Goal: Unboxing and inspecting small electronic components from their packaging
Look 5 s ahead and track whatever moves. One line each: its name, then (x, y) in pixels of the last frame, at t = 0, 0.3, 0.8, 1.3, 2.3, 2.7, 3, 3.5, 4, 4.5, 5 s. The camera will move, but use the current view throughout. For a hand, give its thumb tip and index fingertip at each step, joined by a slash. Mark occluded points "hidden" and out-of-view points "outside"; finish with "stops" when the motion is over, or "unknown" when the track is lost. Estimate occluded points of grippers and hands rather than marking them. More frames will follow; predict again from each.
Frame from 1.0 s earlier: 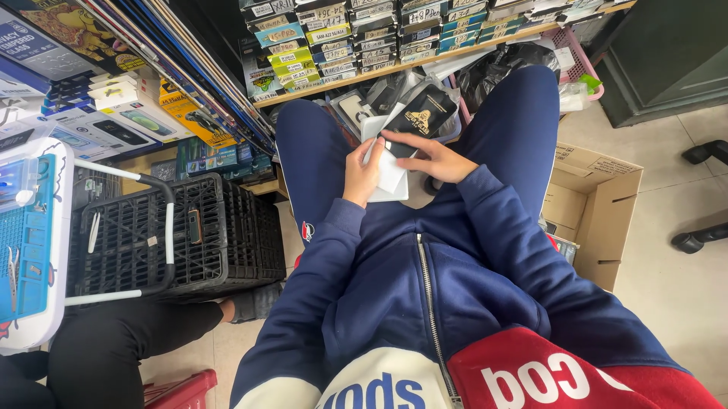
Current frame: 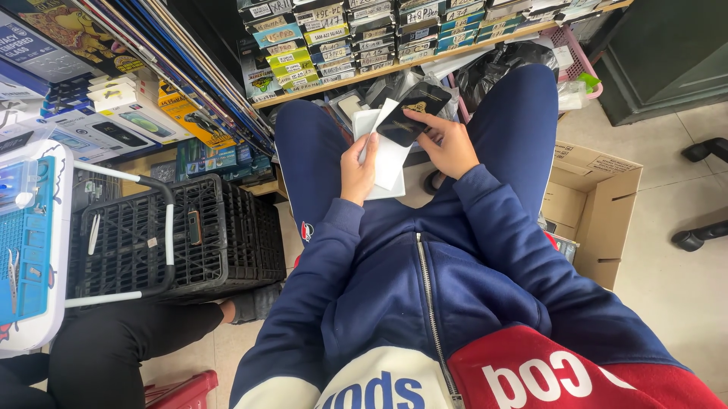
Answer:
black screen protector with gold logo: (414, 115) (428, 102) (436, 113) (439, 103) (438, 97) (455, 88) (446, 96) (422, 108) (407, 123) hidden hidden
white protective sleeve: (387, 150) (384, 134) (379, 132) (378, 130) (395, 162) (399, 168) (396, 165) (396, 169) (399, 169) (411, 151) (633, 170)
stack of white sleeves: (374, 159) (365, 154) (363, 155) (360, 152) (376, 145) (378, 143) (377, 141) (377, 142) (379, 144) (385, 153) (387, 163)
left hand: (378, 134)/(384, 135) (366, 134)/(373, 132) (361, 131)/(370, 130) (361, 131)/(367, 129) (395, 146)/(397, 150) (405, 154)/(398, 156) (402, 149)/(398, 152) (400, 147)/(399, 151) (400, 150)/(394, 150) (394, 143)/(397, 143) (387, 151)/(398, 147)
right hand: (419, 134)/(405, 110) (442, 116)/(435, 99) (449, 115)/(441, 110) (459, 98)/(441, 107) (443, 107)/(457, 76) (440, 103)/(449, 93) (428, 110)/(436, 97) (424, 104)/(422, 94) (415, 141)/(416, 116) (424, 129)/(429, 108) (679, 174)/(686, 173)

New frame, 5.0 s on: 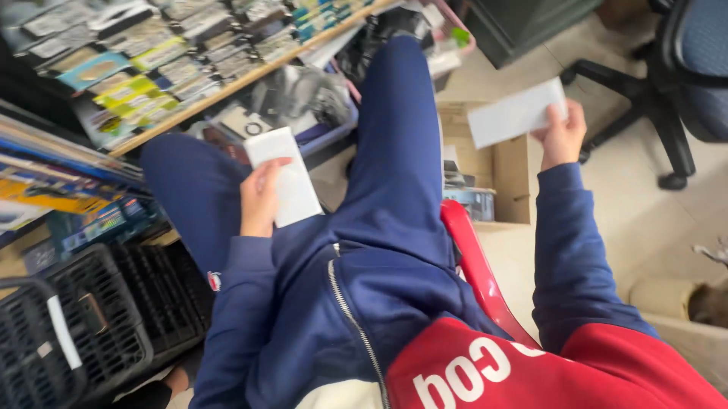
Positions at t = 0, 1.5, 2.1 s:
white protective sleeve: (516, 112) (491, 209) (491, 209)
stack of white sleeves: (283, 177) (297, 177) (298, 181)
left hand: (279, 165)/(290, 157) (301, 169)/(287, 147) (296, 163)/(303, 163)
right hand: (553, 106)/(557, 103) (316, 127)/(316, 116) (303, 126)/(312, 138)

